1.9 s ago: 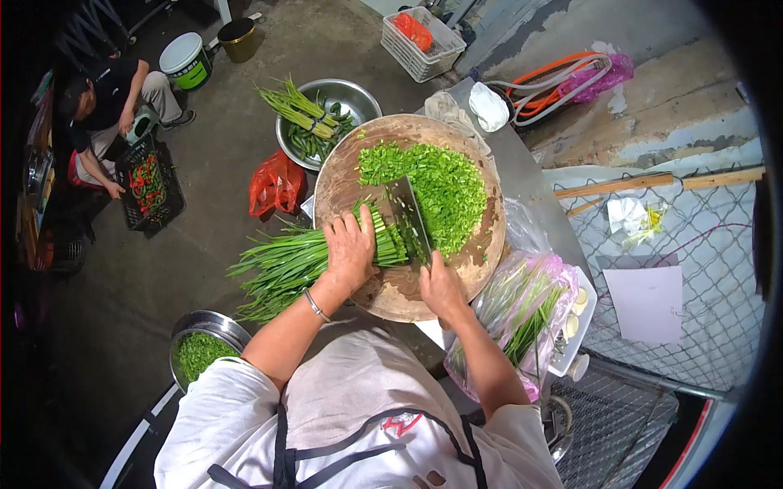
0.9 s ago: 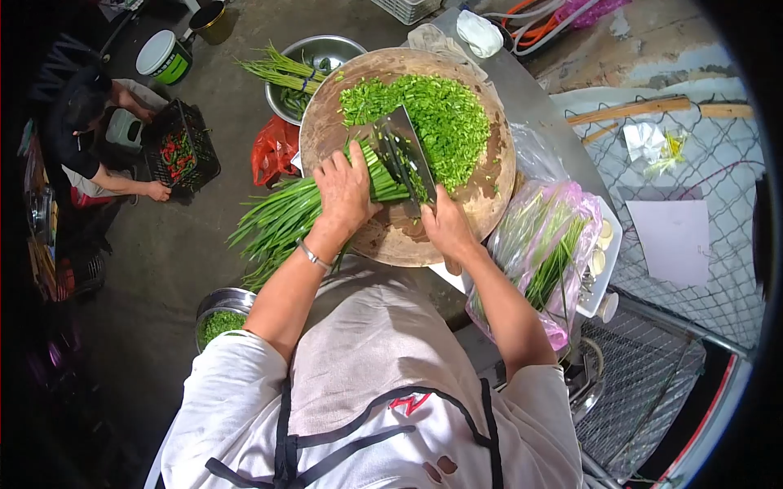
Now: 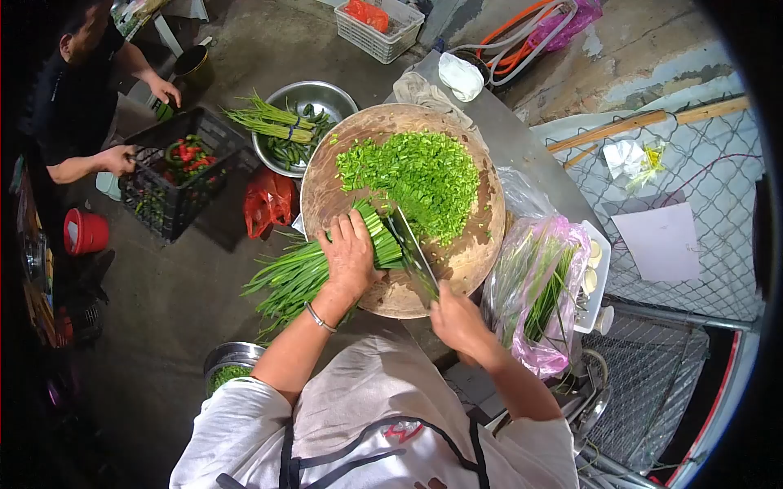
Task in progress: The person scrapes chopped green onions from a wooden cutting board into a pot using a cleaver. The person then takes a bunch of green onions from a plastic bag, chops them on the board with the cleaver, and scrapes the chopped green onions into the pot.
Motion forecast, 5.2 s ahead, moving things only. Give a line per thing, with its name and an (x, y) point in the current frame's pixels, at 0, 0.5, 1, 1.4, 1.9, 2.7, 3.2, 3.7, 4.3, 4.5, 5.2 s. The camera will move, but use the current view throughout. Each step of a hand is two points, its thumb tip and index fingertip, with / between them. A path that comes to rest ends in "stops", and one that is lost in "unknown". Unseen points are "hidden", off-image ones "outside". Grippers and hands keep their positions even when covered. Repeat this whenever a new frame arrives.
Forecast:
cleaver with wooden handle: (414, 253) (430, 223) (422, 225) (413, 210) (392, 209) (383, 205) (407, 232) (392, 207) (370, 209) (387, 204) (417, 218)
left hand: (379, 272)/(351, 210) (386, 267)/(366, 208) (383, 260)/(368, 210) (383, 268)/(357, 207) (385, 263)/(362, 211) (382, 272)/(356, 217) (375, 264)/(348, 217) (373, 274)/(343, 220) (380, 274)/(349, 223) (383, 269)/(359, 221) (385, 261)/(362, 213)
right hand: (434, 304)/(442, 293) (451, 275)/(460, 262) (446, 274)/(452, 260) (436, 256)/(444, 243) (415, 255)/(419, 241) (411, 254)/(417, 239) (445, 280)/(451, 264) (421, 248)/(426, 233) (403, 248)/(409, 235) (417, 239)/(423, 227) (454, 253)/(460, 241)

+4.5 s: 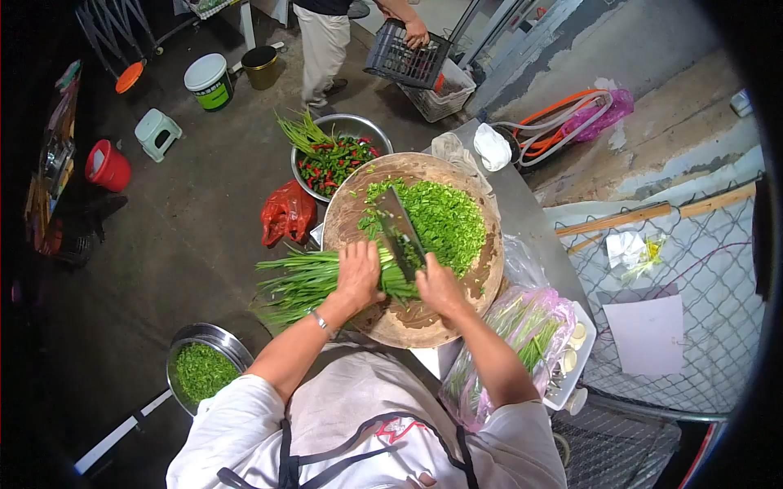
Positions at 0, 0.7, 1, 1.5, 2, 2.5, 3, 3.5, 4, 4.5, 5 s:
cleaver with wooden handle: (401, 235) (424, 252) (410, 233) (409, 244) (409, 231) (408, 232) (408, 231) (410, 277) (396, 274) (389, 252) (392, 257)
bunch of green onions: (330, 275) (341, 271) (338, 271) (341, 274) (348, 283) (353, 309) (348, 305) (308, 288) (305, 286) (304, 286) (311, 282)
left hand: (381, 291)/(374, 242) (384, 286)/(377, 237) (385, 286)/(378, 237) (382, 276)/(376, 238) (388, 292)/(373, 246) (393, 319)/(399, 284) (384, 298)/(390, 280) (343, 288)/(350, 253) (347, 279)/(352, 254) (346, 281)/(350, 256) (352, 287)/(359, 252)
right hand: (419, 272)/(427, 264) (449, 290)/(456, 281) (425, 277)/(432, 269) (434, 281)/(440, 271) (423, 271)/(430, 261) (423, 270)/(429, 261) (423, 270)/(429, 260) (428, 321)/(436, 312) (404, 317)/(415, 309) (394, 299)/(405, 291) (399, 306)/(411, 297)

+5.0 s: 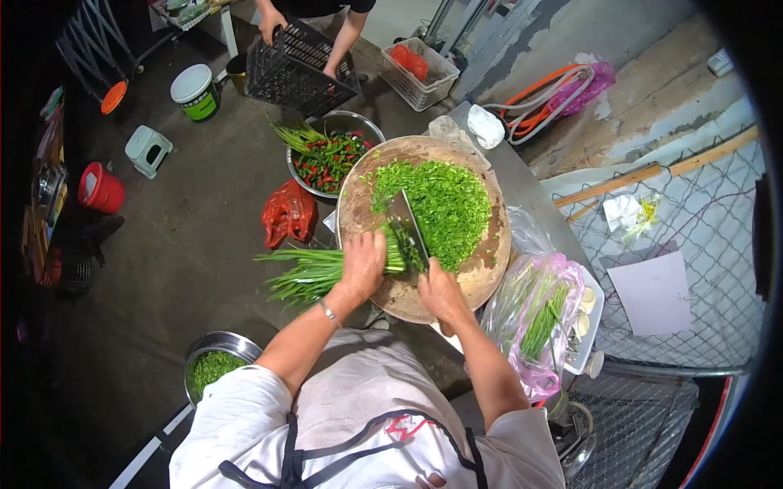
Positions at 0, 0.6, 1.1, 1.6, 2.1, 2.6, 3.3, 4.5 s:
cleaver with wooden handle: (410, 232) (410, 230) (427, 251) (419, 232) (396, 229) (434, 237) (418, 228) (403, 230)
left hand: (373, 267)/(377, 232) (382, 271)/(378, 235) (382, 264)/(378, 235) (380, 261)/(378, 240) (382, 257)/(381, 240) (388, 270)/(379, 238) (384, 244)/(382, 240) (380, 253)/(377, 246)
right hand: (423, 278)/(432, 269) (425, 272)/(434, 263) (448, 297)/(456, 286) (440, 274)/(448, 261) (416, 272)/(424, 262) (457, 279)/(465, 267) (436, 268)/(443, 259) (427, 271)/(434, 262)

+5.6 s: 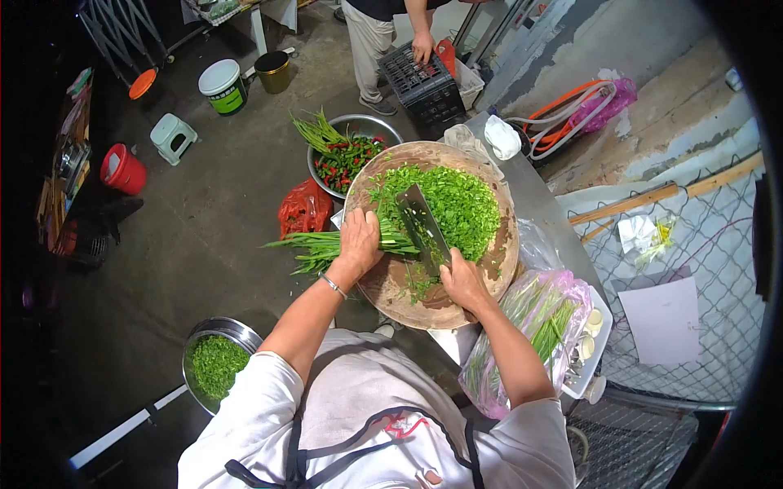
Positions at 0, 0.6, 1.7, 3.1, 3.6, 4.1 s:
cleaver with wooden handle: (425, 227) (424, 230) (416, 237) (417, 235) (418, 244) (417, 243)
bunch of green onions: (340, 246) (343, 261) (334, 270) (346, 266) stops
left hand: (378, 249)/(370, 221) (389, 283)/(388, 252) (376, 275)/(373, 251) (387, 259)/(384, 234) (386, 255)/(381, 232) (389, 282)/(376, 237)
right hand: (443, 268)/(450, 258) (442, 269)/(449, 260) (431, 281)/(438, 272) (426, 278)/(438, 264) (434, 285)/(442, 276) (434, 287)/(444, 277)

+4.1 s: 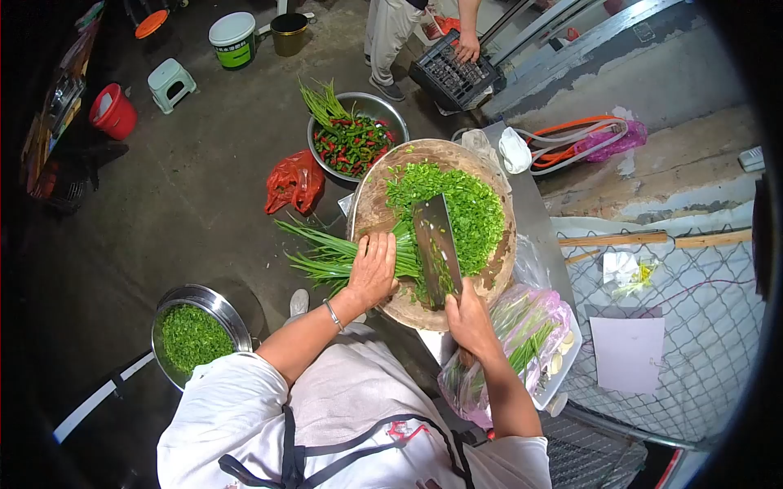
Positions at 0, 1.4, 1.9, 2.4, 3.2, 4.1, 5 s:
cleaver with wooden handle: (438, 248) (430, 235) (436, 246) (424, 235) (429, 244) (432, 248) (408, 246)
left hand: (393, 279)/(391, 233) (403, 265)/(402, 225) (403, 262)/(398, 229) (402, 259)/(395, 227) (393, 262)/(388, 230) (397, 265)/(391, 231) (381, 269)/(382, 259)
right hand: (449, 295)/(458, 286) (439, 278)/(448, 270) (453, 296)/(462, 287) (436, 277)/(444, 270) (444, 292)/(453, 282) (447, 295)/(457, 285) (419, 290)/(429, 283)

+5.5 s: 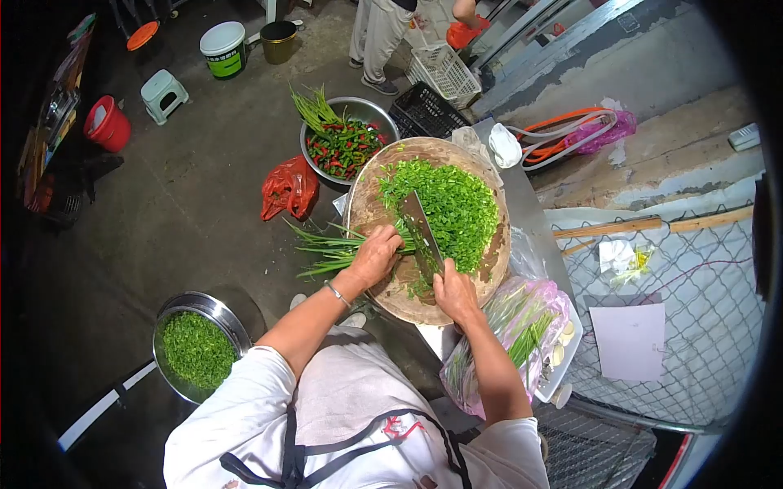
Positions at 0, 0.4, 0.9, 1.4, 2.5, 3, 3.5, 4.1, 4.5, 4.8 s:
cleaver with wooden handle: (422, 236) (422, 236) (410, 239) (410, 243) (412, 247) (414, 248) (415, 250) (422, 255) (417, 258) (412, 261)
bunch of green onions: (350, 251) (350, 251) (346, 253) (347, 257) (345, 256) (348, 258) (357, 257) (371, 254) stops
left hand: (394, 258)/(401, 242) (382, 254)/(386, 248) (380, 259)/(384, 253) (385, 271)/(386, 257) (382, 264)/(385, 258) (382, 260)/(385, 254) (378, 264)/(383, 259) (383, 263)/(383, 258) (378, 269)/(383, 261) (374, 270)/(382, 262)
right hand: (437, 276)/(445, 269) (433, 280)/(442, 273) (423, 281)/(432, 275) (426, 281)/(434, 274) (431, 284)/(438, 276) (430, 287)/(438, 280) (432, 294)/(439, 286) stops

